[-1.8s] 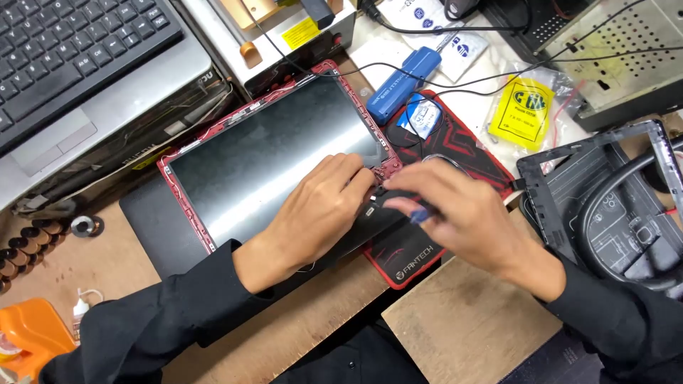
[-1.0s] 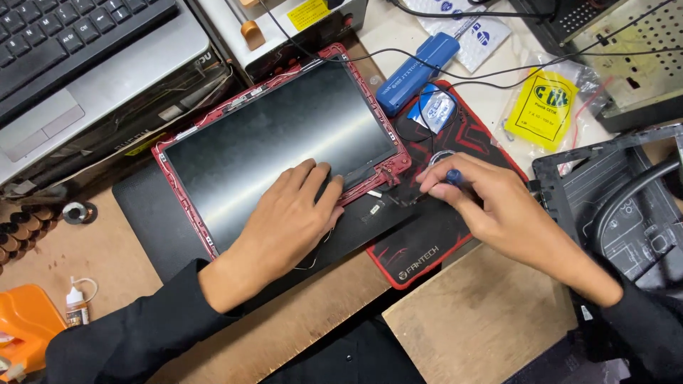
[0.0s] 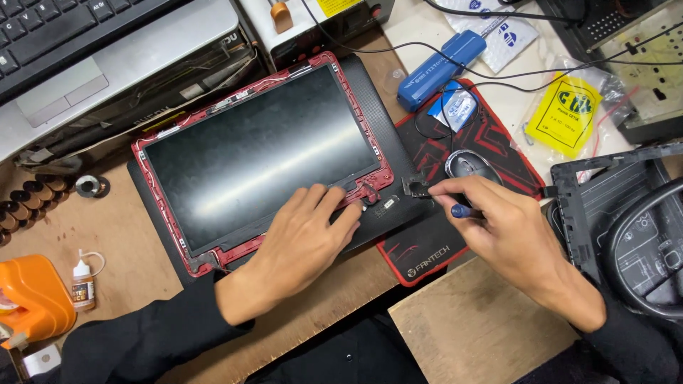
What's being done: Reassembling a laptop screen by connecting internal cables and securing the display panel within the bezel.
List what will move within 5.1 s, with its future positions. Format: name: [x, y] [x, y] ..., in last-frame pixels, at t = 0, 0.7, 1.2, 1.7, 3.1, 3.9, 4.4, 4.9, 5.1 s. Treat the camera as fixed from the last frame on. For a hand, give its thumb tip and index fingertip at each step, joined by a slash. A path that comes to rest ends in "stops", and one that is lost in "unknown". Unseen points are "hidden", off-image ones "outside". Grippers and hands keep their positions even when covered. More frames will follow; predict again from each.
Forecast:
black precision screwdriver with blue cap: [464, 212] [464, 207] [456, 200] [442, 202] [420, 208] [410, 210] [508, 128] [625, 122] [611, 121]
small metal hinge bracket: [416, 189] [415, 184] [409, 180] [396, 180] [383, 183] [383, 190] stops
left hand: [354, 218]/[346, 213] [356, 205]/[363, 221] [363, 211]/[367, 203] [347, 212]/[365, 194] [347, 210]/[368, 191] [353, 205]/[374, 183] [357, 200]/[383, 181] [399, 174]/[416, 161] [436, 147]/[448, 140]
right hand: [444, 206]/[436, 193] [442, 201]/[436, 189] [436, 194]/[431, 186] [423, 194]/[415, 185] [422, 190]/[400, 185] [426, 200]/[395, 189] [509, 143]/[492, 105] [616, 113]/[651, 104] [608, 114]/[631, 109]

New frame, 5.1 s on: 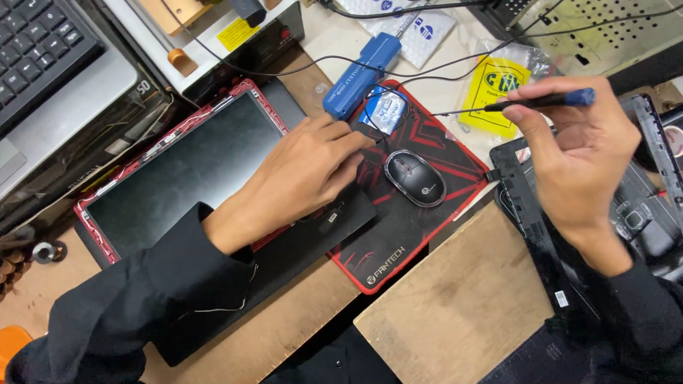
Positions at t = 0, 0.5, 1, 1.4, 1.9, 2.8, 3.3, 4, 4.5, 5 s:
black precision screwdriver with blue cap: [514, 105] [529, 105] [512, 135] [475, 142] [390, 156] [329, 165] [320, 173] [330, 177] [325, 178] [372, 160]
left hand: [356, 158]/[370, 148] [385, 138]/[391, 129] [369, 157]/[369, 153] [331, 165]/[329, 170] [297, 193]/[294, 153] [292, 214]/[311, 193] [296, 209]/[314, 193] [297, 206]/[315, 195] [301, 206]/[313, 196] [306, 192]/[315, 185]
right hand: [511, 98]/[529, 90] [533, 98]/[559, 92] [519, 128]/[560, 116] [491, 139]/[531, 124] [387, 148]/[442, 119] [341, 166]/[364, 156] [313, 192]/[353, 159] [321, 181]/[368, 157] [319, 180]/[360, 158] [381, 162]/[417, 118]

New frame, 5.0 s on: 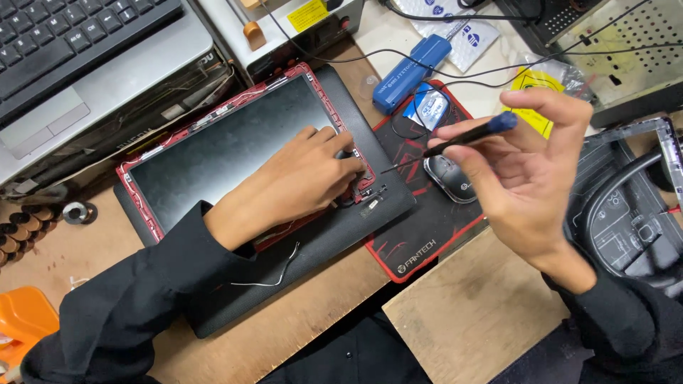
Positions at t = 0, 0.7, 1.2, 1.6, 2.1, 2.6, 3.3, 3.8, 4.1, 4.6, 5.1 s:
black precision screwdriver with blue cap: [450, 143] [566, 116] [576, 117] [582, 116] [580, 114] [661, 112] [658, 113] [621, 118] [579, 106] [355, 105] [174, 172]
left hand: [352, 177]/[359, 172] [450, 104]/[446, 111] [455, 106]/[444, 116] [456, 107]/[451, 112] [469, 92]/[451, 102] [474, 111]/[478, 106] [481, 114]/[481, 107] [473, 121]/[471, 118] [441, 131]/[452, 98] [241, 154]/[248, 127] [158, 214]/[166, 185]
right hand: [455, 147]/[510, 104] [566, 116]/[591, 101] [571, 121]/[588, 110] [574, 121]/[589, 109] [573, 116]/[590, 104] outside [682, 110]/outside [644, 108]/outside [615, 98]/[644, 88] [368, 91]/[418, 51] [190, 157]/[185, 118]

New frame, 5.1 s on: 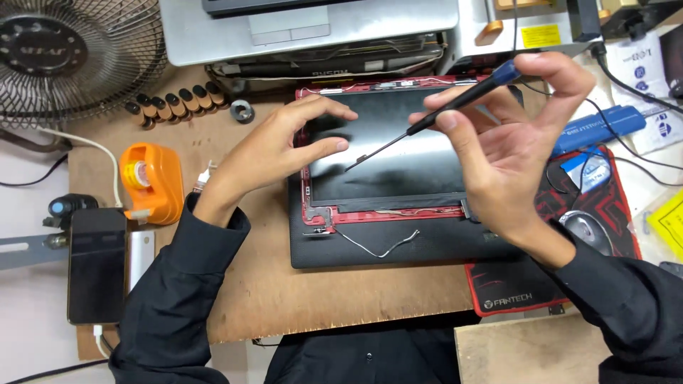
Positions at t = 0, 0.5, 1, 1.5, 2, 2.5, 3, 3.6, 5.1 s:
black precision screwdriver with blue cap: [435, 117] [324, 163] [294, 177] [282, 179] [268, 202] [266, 179] [284, 175] [320, 165] outside
left hand: [345, 144]/[357, 123] [308, 189]/[329, 159] [301, 191]/[332, 157] [304, 196]/[331, 153] [304, 190]/[331, 153] [302, 192]/[323, 133] [306, 198]/[331, 133] [304, 163]/[351, 140] [604, 184]/[597, 185]
right hand: [443, 111]/[516, 77] [335, 175]/[354, 144] [311, 185]/[308, 164] [300, 188]/[295, 168] [270, 243]/[265, 204] [280, 190]/[264, 170] [297, 172]/[287, 152] [326, 185]/[349, 141] outside

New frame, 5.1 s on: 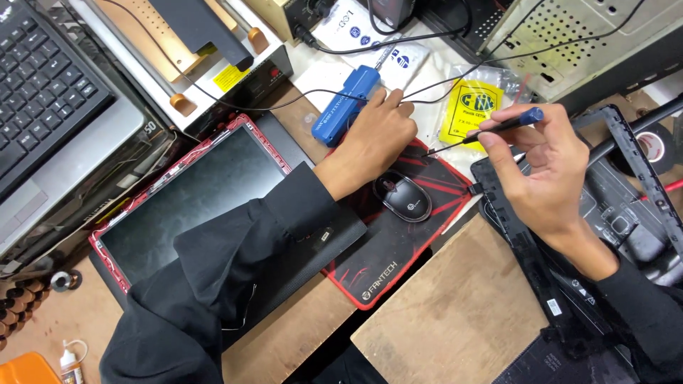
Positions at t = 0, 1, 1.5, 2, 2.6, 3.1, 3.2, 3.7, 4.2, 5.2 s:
black precision screwdriver with blue cap: [487, 131] [475, 132] [473, 134] [541, 125] [485, 126] [444, 124] [431, 125] [353, 122] [174, 211] outside
left hand: [400, 129]/[397, 133] [384, 122]/[381, 134] [397, 121]/[392, 126] [382, 130]/[384, 131] [351, 137]/[349, 139] [325, 142]/[326, 146] [320, 142]/[318, 150] [264, 163]/[276, 151] [137, 212]/[155, 203] [169, 320]/[171, 246]
right hand: [487, 133]/[502, 116] [477, 130]/[492, 115] [473, 134]/[487, 117] [574, 121]/[610, 112] [516, 124]/[555, 107] [466, 121]/[502, 107] [453, 121]/[485, 107] [362, 113]/[386, 93] [201, 189]/[160, 178] [84, 373]/outside

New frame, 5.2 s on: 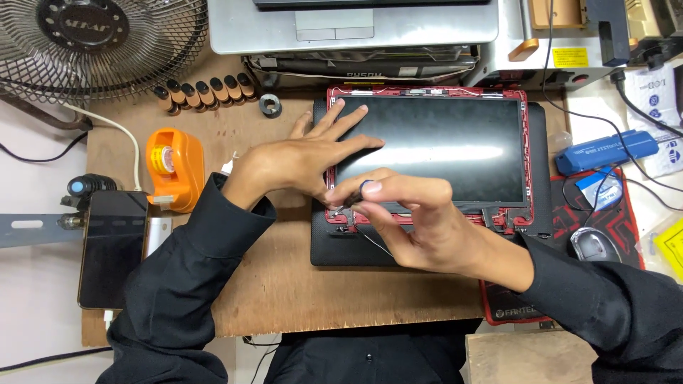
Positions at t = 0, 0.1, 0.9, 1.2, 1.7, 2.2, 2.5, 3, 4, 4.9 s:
black precision screwdriver with blue cap: [356, 196] [351, 199] [336, 215] [338, 206] [337, 209] [343, 207] [386, 206] outside outside outside
left hand: [327, 200]/[378, 145] [326, 200]/[379, 145] [324, 200]/[381, 143] [325, 206]/[383, 143] [325, 201]/[383, 143] [332, 209]/[386, 140] [382, 178]/[406, 135] [512, 180]/[528, 172] [602, 201]/[600, 200] outside
right hand: [366, 207]/[378, 193] [364, 207]/[375, 196] [320, 241]/[343, 214] [336, 222]/[350, 202] [328, 235]/[353, 207] [339, 226]/[356, 206] [371, 222]/[418, 185] [666, 224]/outside outside outside

